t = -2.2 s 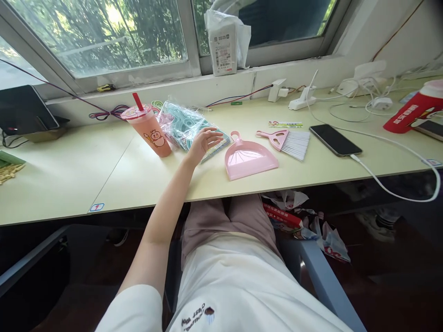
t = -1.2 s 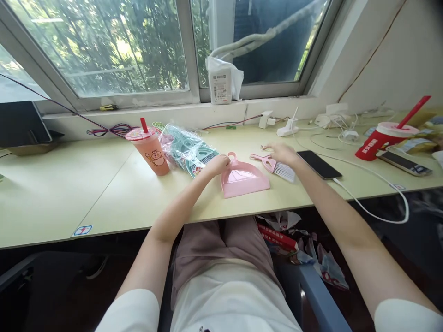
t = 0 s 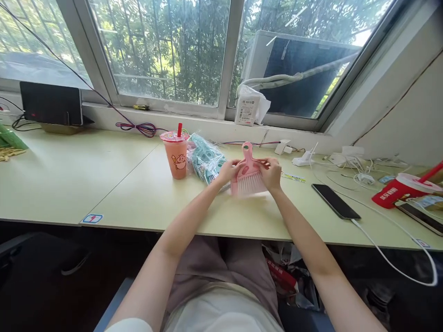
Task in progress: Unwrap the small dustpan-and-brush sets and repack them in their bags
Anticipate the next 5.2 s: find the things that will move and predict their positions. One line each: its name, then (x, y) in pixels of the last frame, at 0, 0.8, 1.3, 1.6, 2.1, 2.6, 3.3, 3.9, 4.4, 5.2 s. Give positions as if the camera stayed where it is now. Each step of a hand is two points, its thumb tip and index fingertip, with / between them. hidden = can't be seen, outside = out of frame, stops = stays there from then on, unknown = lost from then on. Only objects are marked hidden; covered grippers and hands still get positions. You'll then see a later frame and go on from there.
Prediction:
pink dustpan: (249, 175) (251, 182) (254, 167) (244, 155) (241, 157) (242, 160) (241, 154) (248, 158) (255, 160) (250, 165)
small pink brush with white bristles: (249, 172) (250, 177) (252, 164) (242, 153) (238, 154) (240, 158) (239, 152) (246, 157) (253, 158) (248, 163)
green and yellow paper label: (293, 178) (293, 178) (293, 178) (281, 175) (261, 171) (290, 153) (252, 160) (257, 165) (263, 165) (259, 169)
left hand: (245, 163)/(246, 166) (247, 168)/(240, 174) (247, 166)/(246, 162) (235, 156)/(234, 155) (233, 156)/(231, 155) (235, 161)/(234, 157) (241, 165)/(238, 156) (251, 174)/(246, 158) (215, 162)/(217, 161) (229, 172)/(230, 161)
right hand: (254, 160)/(256, 161) (252, 167)/(251, 167) (272, 168)/(278, 165) (260, 180)/(258, 173) (261, 177)/(259, 177) (300, 158)/(295, 153) (249, 166)/(247, 163) (253, 167)/(258, 165) (259, 167)/(265, 165) (257, 169)/(261, 166)

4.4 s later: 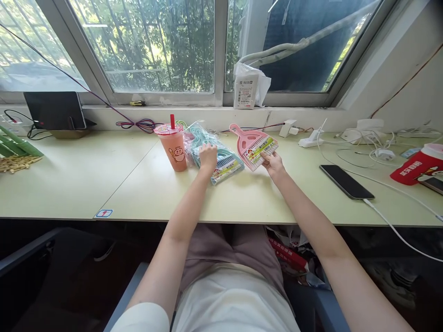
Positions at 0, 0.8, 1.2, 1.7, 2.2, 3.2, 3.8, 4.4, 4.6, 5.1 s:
pink dustpan: (254, 146) (250, 151) (246, 150) (250, 150) (244, 150) (255, 137) (255, 138) (249, 138) (256, 135) (253, 138)
small pink brush with white bristles: (252, 144) (248, 150) (243, 149) (247, 148) (242, 147) (254, 135) (253, 135) (248, 135) (255, 133) (251, 135)
clear plastic bag: (204, 143) (209, 147) (208, 143) (215, 129) (233, 130) (250, 125) (248, 126) (244, 130) (253, 126) (257, 131)
left hand: (214, 152)/(216, 150) (229, 160)/(229, 149) (213, 148)/(216, 151) (214, 143)/(217, 140) (234, 151)/(240, 146) (250, 148)/(249, 147) (244, 148)/(244, 148) unknown
right hand: (260, 153)/(266, 150) (258, 155)/(262, 151) (252, 155)/(258, 149) (256, 156)/(262, 151) (249, 155)/(256, 151) (260, 147)/(267, 145) (261, 149)/(268, 143) (256, 149)/(261, 144) (262, 145)/(268, 142) (257, 150)/(266, 143)

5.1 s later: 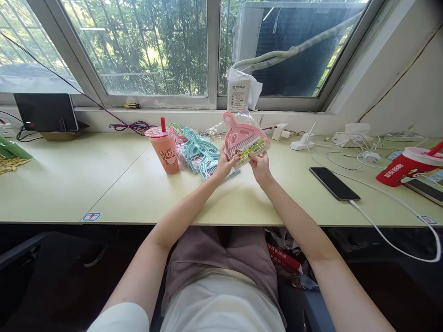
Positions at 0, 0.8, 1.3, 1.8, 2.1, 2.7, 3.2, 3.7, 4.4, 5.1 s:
pink dustpan: (244, 141) (245, 141) (230, 136) (230, 141) (234, 144) (238, 143) (242, 144) (243, 139) (215, 164) (214, 160)
small pink brush with white bristles: (242, 138) (243, 138) (229, 134) (229, 138) (233, 142) (237, 140) (241, 142) (242, 137) (214, 161) (215, 159)
green and yellow paper label: (251, 150) (250, 149) (236, 143) (234, 145) (237, 150) (241, 154) (245, 158) (242, 154) (220, 174) (227, 167)
clear plastic bag: (244, 135) (246, 141) (235, 137) (233, 141) (235, 144) (239, 144) (243, 146) (240, 140) (214, 165) (213, 162)
left hand: (242, 155)/(232, 143) (244, 158)/(241, 151) (225, 151)/(223, 142) (219, 152)/(219, 148) (222, 154)/(222, 151) (232, 159)/(232, 152) (236, 158)/(235, 147) (232, 151)/(223, 138) (211, 177)/(195, 165) (218, 177)/(231, 165)
right hand: (248, 153)/(257, 146) (248, 154)/(256, 146) (253, 149)/(252, 140) (254, 148)/(256, 137) (249, 149)/(253, 149) (257, 147)/(256, 150) (254, 150)/(255, 151) (254, 152)/(253, 153) (232, 167)/(237, 154) (313, 170)/(336, 151)

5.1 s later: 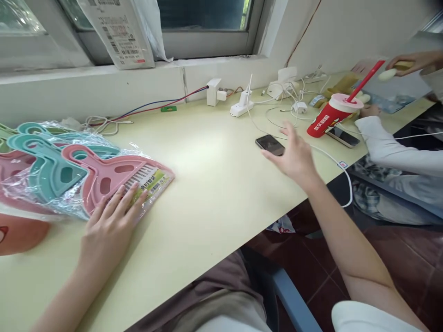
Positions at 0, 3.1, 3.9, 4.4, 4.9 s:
black smartphone: (273, 147) (273, 147) (269, 205) (264, 199) (262, 195)
right hand: (260, 153)/(279, 122) (251, 201)/(247, 193) (248, 206)/(265, 172) (244, 202)/(257, 171) (245, 202)/(255, 175)

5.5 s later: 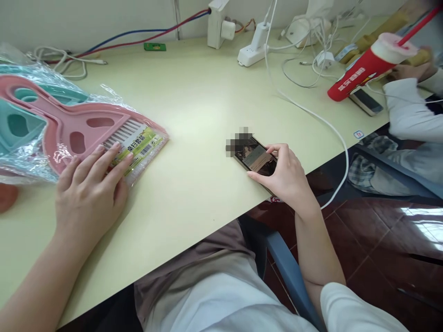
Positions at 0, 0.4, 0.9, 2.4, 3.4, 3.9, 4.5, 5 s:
black smartphone: (255, 158) (254, 155) (252, 152) (253, 155) (278, 130) (280, 133) (279, 133) (277, 131)
left hand: (126, 180)/(137, 152) (129, 176)/(134, 155) (136, 178)/(139, 153) stops
right hand: (248, 171)/(265, 153) (247, 169)/(264, 149) (249, 169)/(264, 151) (250, 169)/(265, 138) (271, 136)/(290, 119) (271, 138)/(287, 115) (282, 158)/(330, 115) (270, 141)/(297, 106)

